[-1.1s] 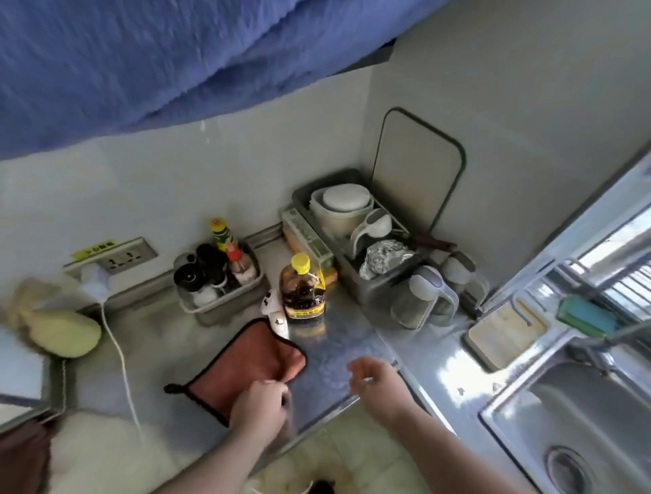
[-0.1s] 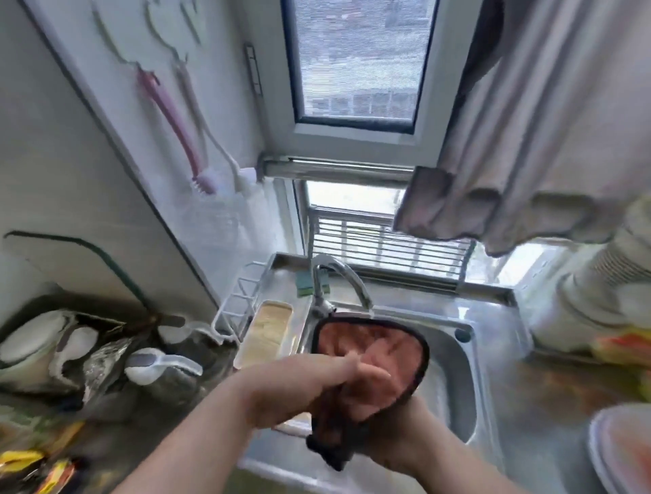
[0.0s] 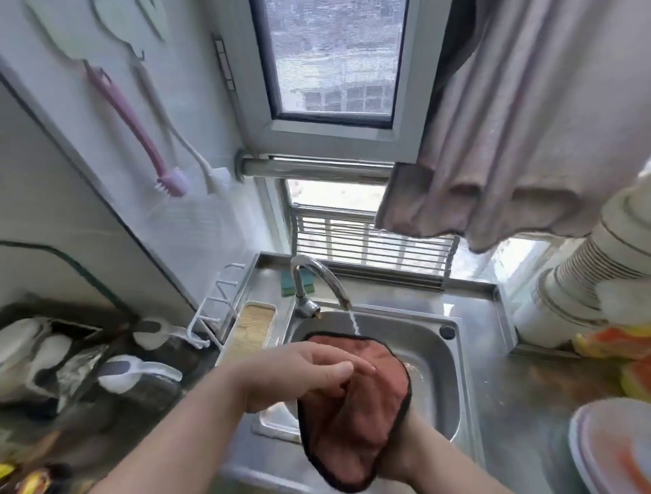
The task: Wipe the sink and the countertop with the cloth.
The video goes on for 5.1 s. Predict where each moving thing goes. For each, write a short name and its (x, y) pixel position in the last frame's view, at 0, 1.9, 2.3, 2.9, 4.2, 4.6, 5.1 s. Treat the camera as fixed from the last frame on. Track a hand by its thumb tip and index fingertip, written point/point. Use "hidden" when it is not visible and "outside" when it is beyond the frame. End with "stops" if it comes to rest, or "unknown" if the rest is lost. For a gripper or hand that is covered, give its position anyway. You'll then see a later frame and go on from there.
red and grey cloth with black trim: (356, 407) hidden hidden (529, 432) (455, 328) (442, 319) (387, 308)

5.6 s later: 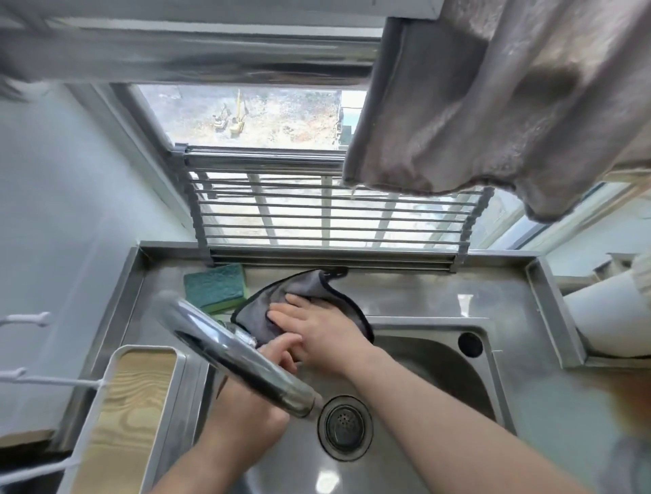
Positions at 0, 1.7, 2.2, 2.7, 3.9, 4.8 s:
red and grey cloth with black trim: (300, 309) hidden hidden outside outside (470, 491)
left hand: (290, 378)/(304, 335) (423, 441)/(421, 389) (446, 439)/(467, 429) (319, 485)/(328, 458) outside/(293, 485) (395, 443)/(407, 427)

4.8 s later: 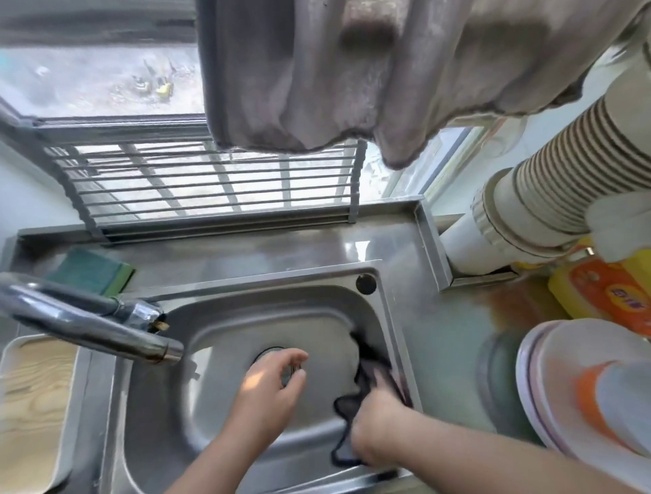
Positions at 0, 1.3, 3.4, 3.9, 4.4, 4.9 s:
red and grey cloth with black trim: (366, 399) (312, 426) (183, 461) (204, 272) (312, 267) (417, 303)
left hand: (299, 375)/(309, 361) (220, 408)/(229, 395) (180, 372)/(185, 368) (188, 381)/(197, 363) (207, 379)/(213, 366) (234, 372)/(238, 346)
right hand: (326, 350)/(326, 365) (308, 437)/(317, 429) (188, 471)/(191, 471) (206, 263)/(186, 273) (311, 273)/(299, 259) (407, 333)/(404, 311)

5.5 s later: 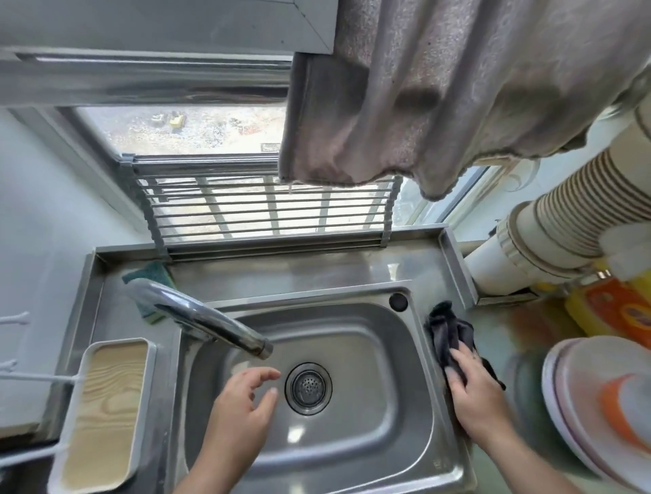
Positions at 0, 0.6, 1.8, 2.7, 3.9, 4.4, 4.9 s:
red and grey cloth with black trim: (456, 344) outside (191, 473) outside (465, 365) (582, 363) (533, 475)
left hand: (273, 392)/(282, 378) (254, 471)/(270, 461) (177, 448)/(191, 446) (143, 442)/(164, 424) (455, 415)/(445, 372) (555, 378)/(567, 383) outside/(428, 418)
right hand: (447, 372)/(448, 350) outside outside/(164, 470) outside (447, 373)/(440, 356) (572, 330)/(506, 345) (644, 412)/(521, 388)

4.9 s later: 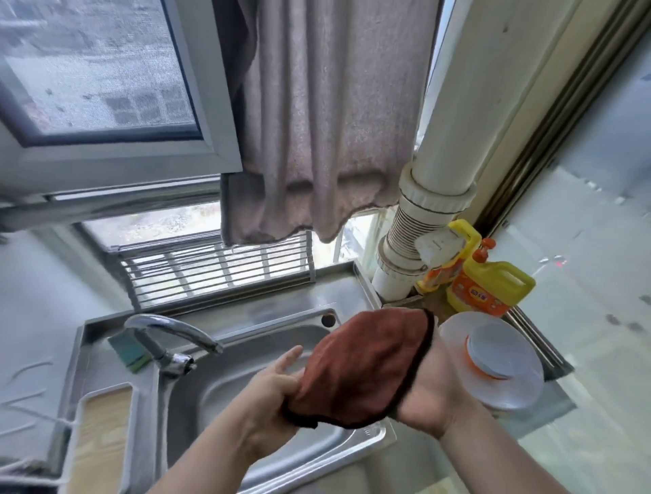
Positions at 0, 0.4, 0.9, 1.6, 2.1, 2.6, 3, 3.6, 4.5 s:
red and grey cloth with black trim: (361, 367) (324, 405) (319, 378) (392, 331) (338, 364) (289, 388) (327, 357) (341, 280) (342, 282)
left hand: (308, 399)/(314, 358) (284, 359)/(298, 347) (263, 343)/(268, 353) (326, 325)/(318, 301) (326, 385)/(340, 346) (270, 391)/(279, 389) (314, 365)/(319, 353) (333, 300)/(334, 290) (334, 306)/(335, 292)
right hand: (397, 318)/(353, 326) (360, 348)/(323, 363) (383, 340)/(365, 336) (466, 318)/(461, 271) (338, 348)/(325, 343) (297, 364)/(279, 377) (347, 367)/(336, 343) (357, 300)/(359, 276) (337, 315)/(347, 293)

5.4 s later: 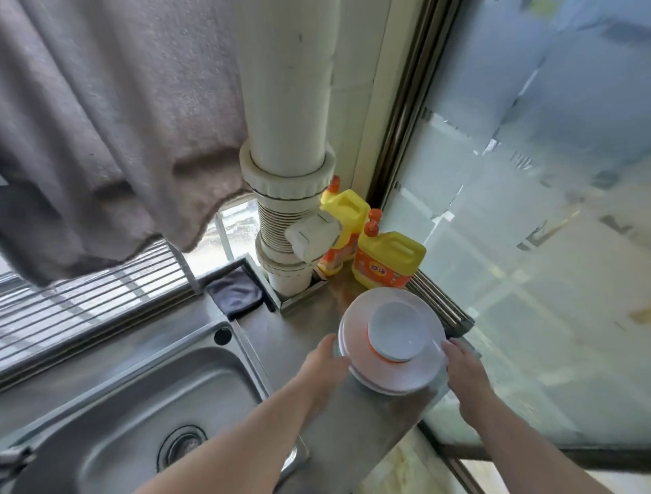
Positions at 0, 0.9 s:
stack of upturned plates and bowls: (392, 339) (349, 339)
left hand: (348, 358)/(336, 334) (313, 345)/(316, 342)
right hand: (444, 345)/(438, 344) (396, 329)/(388, 316)

